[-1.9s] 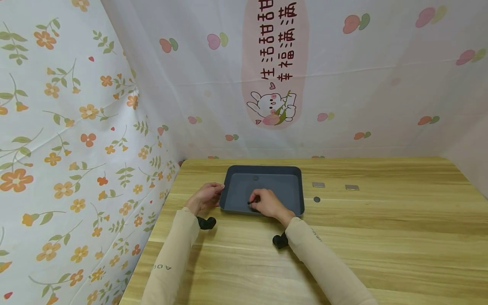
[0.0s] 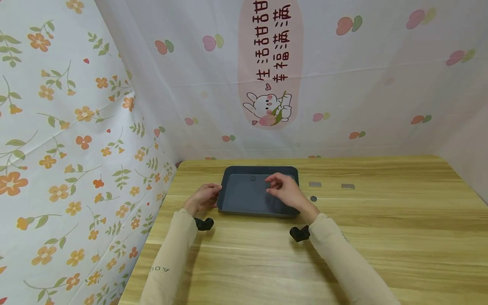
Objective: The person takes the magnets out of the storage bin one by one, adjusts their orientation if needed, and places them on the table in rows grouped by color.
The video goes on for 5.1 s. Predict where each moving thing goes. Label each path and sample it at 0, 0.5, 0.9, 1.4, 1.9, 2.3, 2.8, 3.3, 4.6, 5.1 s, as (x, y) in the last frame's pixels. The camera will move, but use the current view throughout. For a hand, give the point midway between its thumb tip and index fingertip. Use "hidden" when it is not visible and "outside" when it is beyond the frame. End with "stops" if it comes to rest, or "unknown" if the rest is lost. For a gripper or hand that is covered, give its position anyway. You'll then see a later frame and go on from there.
round dark gray magnet: (268, 185) (276, 183) (284, 182) (297, 181) (308, 182) (316, 183) (322, 184) (325, 189) (326, 198) (326, 199)
right hand: (269, 187) (278, 185) (285, 184) (297, 183) (309, 184) (318, 184) (324, 186) (327, 191) (328, 200) (328, 201)

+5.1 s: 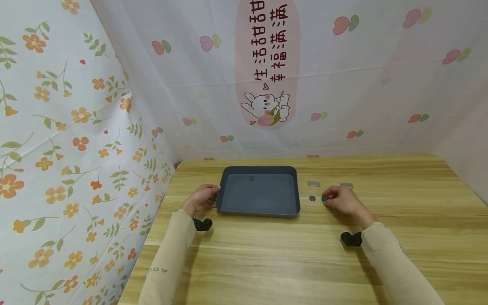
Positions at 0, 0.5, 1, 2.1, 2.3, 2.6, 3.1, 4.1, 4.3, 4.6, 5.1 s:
right hand: (327, 200) (326, 200) (326, 200) (326, 200) (325, 198) (316, 189) (289, 178) (261, 178) (259, 179) (256, 179) (254, 179)

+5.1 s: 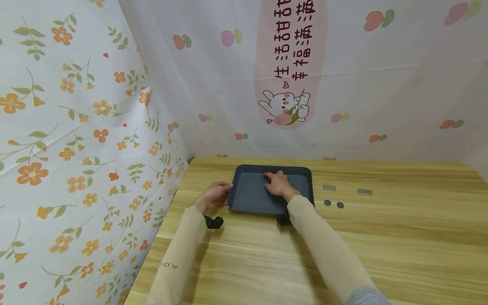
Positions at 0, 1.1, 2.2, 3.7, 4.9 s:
round dark gray magnet: (267, 178) (266, 179) (267, 182) (268, 186) (271, 187)
right hand: (267, 179) (267, 181) (268, 183) (270, 188) (274, 189)

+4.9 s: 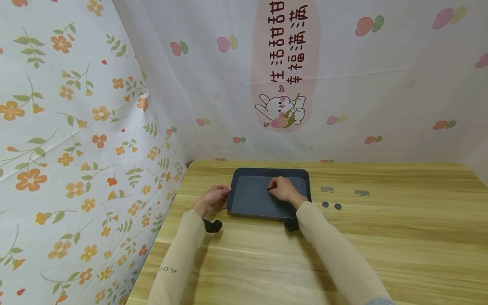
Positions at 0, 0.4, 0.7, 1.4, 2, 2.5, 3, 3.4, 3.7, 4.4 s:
round dark gray magnet: (269, 190) (273, 190) (276, 188) (279, 186) (282, 183) (288, 181) (297, 180) (305, 180) (312, 181) (330, 183)
right hand: (272, 192) (275, 191) (278, 190) (281, 187) (283, 185) (289, 183) (298, 182) (306, 182) (314, 182) (332, 185)

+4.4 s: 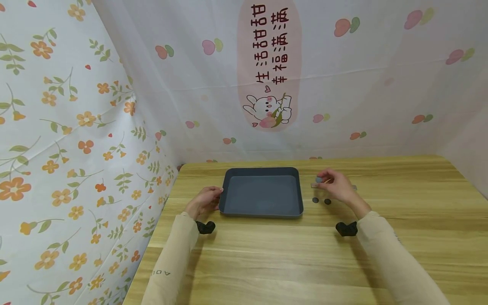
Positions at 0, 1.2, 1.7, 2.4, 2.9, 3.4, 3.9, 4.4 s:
round dark gray magnet: (319, 180) (348, 187) (352, 192) (353, 200) stops
right hand: (320, 181) (351, 187) (354, 193) (354, 201) stops

